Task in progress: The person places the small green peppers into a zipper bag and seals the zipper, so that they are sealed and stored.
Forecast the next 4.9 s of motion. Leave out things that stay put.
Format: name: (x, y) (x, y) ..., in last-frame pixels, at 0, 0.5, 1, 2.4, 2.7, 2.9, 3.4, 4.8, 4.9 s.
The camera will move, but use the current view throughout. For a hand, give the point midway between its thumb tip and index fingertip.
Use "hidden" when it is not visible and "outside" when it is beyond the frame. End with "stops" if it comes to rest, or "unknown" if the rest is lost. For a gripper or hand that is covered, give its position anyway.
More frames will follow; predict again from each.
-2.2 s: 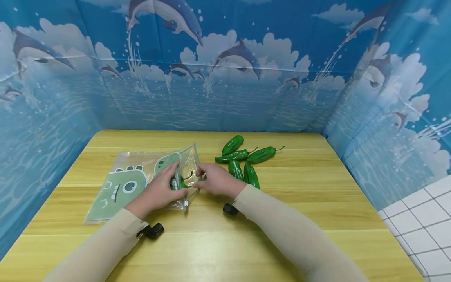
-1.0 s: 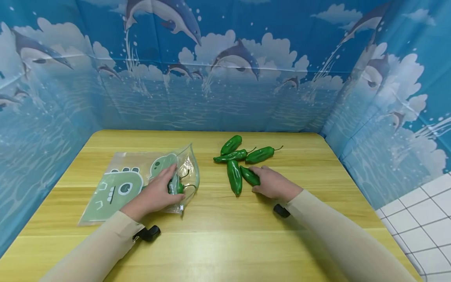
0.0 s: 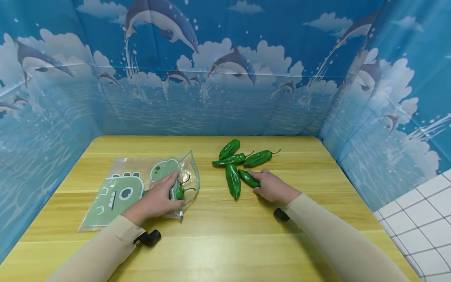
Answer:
small green pepper: (249, 179) (250, 180) (251, 180) (198, 191) (195, 190) (191, 191) (189, 192) (182, 190) (181, 189)
right hand: (257, 180) (257, 181) (257, 180) (209, 191) (205, 190) (201, 189) (200, 188) (197, 188) (196, 187)

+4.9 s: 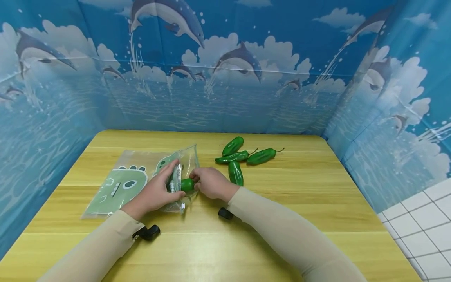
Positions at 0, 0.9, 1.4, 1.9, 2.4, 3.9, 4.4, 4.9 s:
small green pepper: (184, 185) (176, 184) (172, 183) (172, 184) (171, 184) hidden hidden hidden
right hand: (199, 183) (196, 181) (194, 184) (195, 187) (197, 191) (190, 187) (203, 176) (235, 164)

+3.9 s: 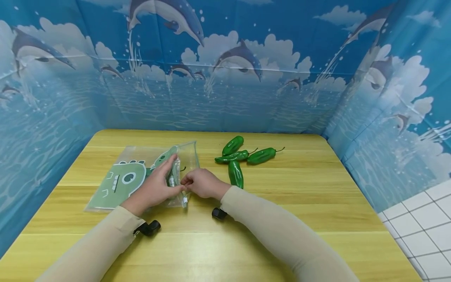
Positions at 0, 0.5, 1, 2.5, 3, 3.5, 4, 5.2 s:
small green pepper: (235, 175) (235, 175) (236, 177) (237, 174) (237, 173) (236, 173) (235, 174) (210, 171)
right hand: (190, 187) (203, 176) (235, 164) (242, 174) (242, 173) (243, 173) (242, 174) (217, 170)

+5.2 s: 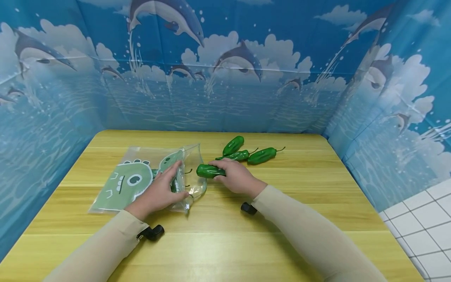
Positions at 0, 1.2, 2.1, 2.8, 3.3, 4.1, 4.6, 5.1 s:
small green pepper: (211, 171) (195, 178) (194, 177) (194, 178) (192, 178) stops
right hand: (218, 170) (205, 175) (205, 175) (205, 176) (204, 177) (202, 177) (201, 175) (216, 163)

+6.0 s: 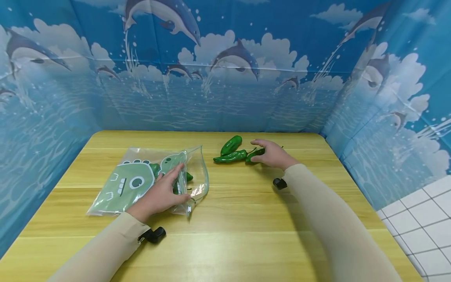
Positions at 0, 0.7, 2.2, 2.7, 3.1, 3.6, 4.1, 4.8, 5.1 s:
small green pepper: (258, 155) (260, 158) (260, 160) (260, 160) (260, 160) (261, 161) (256, 155) (223, 164) (214, 170)
right hand: (257, 150) (266, 155) (268, 162) (268, 162) (268, 162) (269, 162) (263, 157) (235, 164) (228, 169)

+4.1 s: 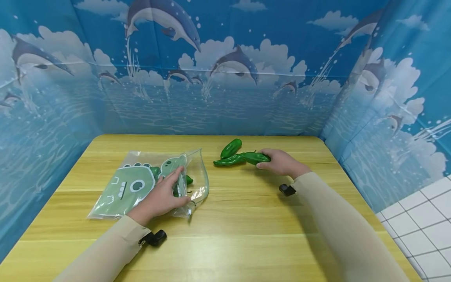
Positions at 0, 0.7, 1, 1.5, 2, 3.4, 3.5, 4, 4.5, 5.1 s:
small green pepper: (256, 158) (223, 168) (214, 173) (205, 180) (200, 182) (192, 182) stops
right hand: (263, 160) (235, 168) (228, 172) (219, 182) (214, 183) (202, 182) stops

